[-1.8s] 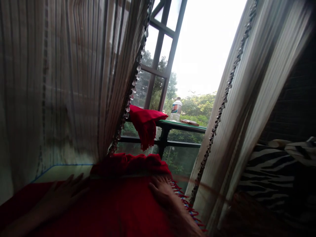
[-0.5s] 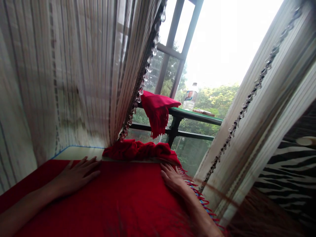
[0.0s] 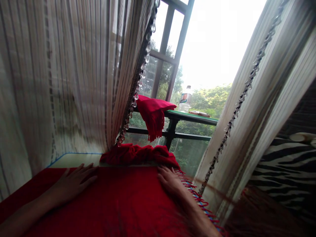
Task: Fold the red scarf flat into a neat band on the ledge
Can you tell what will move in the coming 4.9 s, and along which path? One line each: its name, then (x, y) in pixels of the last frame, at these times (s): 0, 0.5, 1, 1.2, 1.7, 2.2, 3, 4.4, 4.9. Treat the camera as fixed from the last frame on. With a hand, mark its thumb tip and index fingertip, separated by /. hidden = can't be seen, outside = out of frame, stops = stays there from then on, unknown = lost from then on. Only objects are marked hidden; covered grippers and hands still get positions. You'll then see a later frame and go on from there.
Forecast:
smooth red fringed scarf: (118, 201) (125, 200) (127, 201) (125, 200) (123, 200) (122, 201) (118, 203) stops
right hand: (159, 175)/(157, 167) (168, 169)/(163, 166) (177, 164)/(175, 157) (180, 164)/(175, 159) (179, 167)/(175, 159) (175, 164)/(174, 157) (175, 165)/(173, 160) (177, 165)/(174, 157) (176, 164)/(176, 157)

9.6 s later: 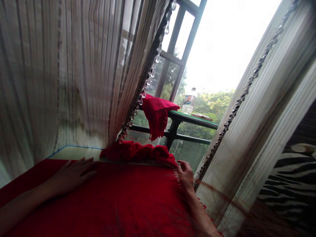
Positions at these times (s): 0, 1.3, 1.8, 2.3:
right hand: (179, 164)/(178, 162) (158, 175)/(158, 167) stops

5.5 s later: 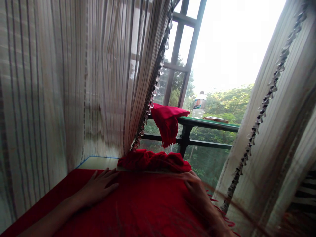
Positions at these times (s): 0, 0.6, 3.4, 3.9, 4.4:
left hand: (119, 185)/(120, 173) (119, 185)/(119, 173) (110, 177)/(112, 170) stops

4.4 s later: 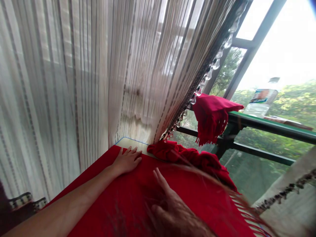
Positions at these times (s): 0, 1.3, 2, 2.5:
left hand: (141, 158)/(141, 152) (150, 171)/(153, 163) (149, 168)/(150, 158) (150, 169)/(151, 157)
right hand: (157, 210)/(154, 175) (141, 221)/(141, 184) (180, 181)/(179, 169) (220, 194)/(216, 183)

